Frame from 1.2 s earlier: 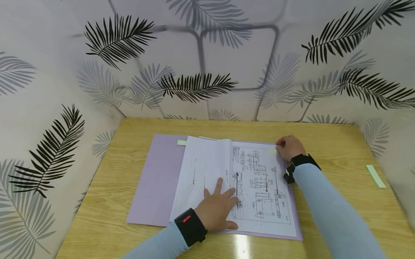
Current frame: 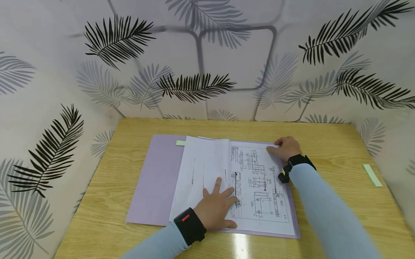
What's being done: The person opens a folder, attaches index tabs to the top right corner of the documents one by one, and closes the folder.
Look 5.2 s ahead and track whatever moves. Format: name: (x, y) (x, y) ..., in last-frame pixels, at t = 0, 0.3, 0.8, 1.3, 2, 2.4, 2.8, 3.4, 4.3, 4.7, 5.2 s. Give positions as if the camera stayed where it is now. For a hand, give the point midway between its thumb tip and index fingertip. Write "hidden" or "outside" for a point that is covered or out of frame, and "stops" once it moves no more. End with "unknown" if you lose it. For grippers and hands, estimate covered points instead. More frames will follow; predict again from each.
light green index tab: (271, 151) (270, 151) (271, 151) (271, 151) (276, 153) (281, 158) stops
left hand: (236, 205) (236, 205) (236, 205) (236, 205) (237, 205) (237, 202) (230, 200) (182, 186) (144, 181) (141, 175) (167, 178)
right hand: (268, 146) (271, 146) (267, 147) (272, 148) (281, 144) (284, 161) (283, 178) (284, 182) (285, 183) (283, 182) (274, 177)

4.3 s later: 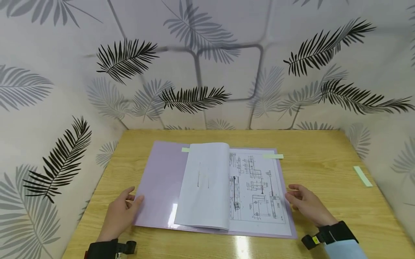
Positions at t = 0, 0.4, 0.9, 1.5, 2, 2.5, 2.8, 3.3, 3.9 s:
purple folder with documents: (216, 189) (215, 188) (218, 186) (230, 183) (235, 183) (233, 187) stops
left hand: (147, 186) (145, 178) (170, 176) (218, 186) (228, 194) (226, 202) (226, 204) (221, 204) unknown
right hand: (281, 185) (279, 184) (271, 180) (263, 180) (266, 178) (259, 185) (259, 187) (262, 189) unknown

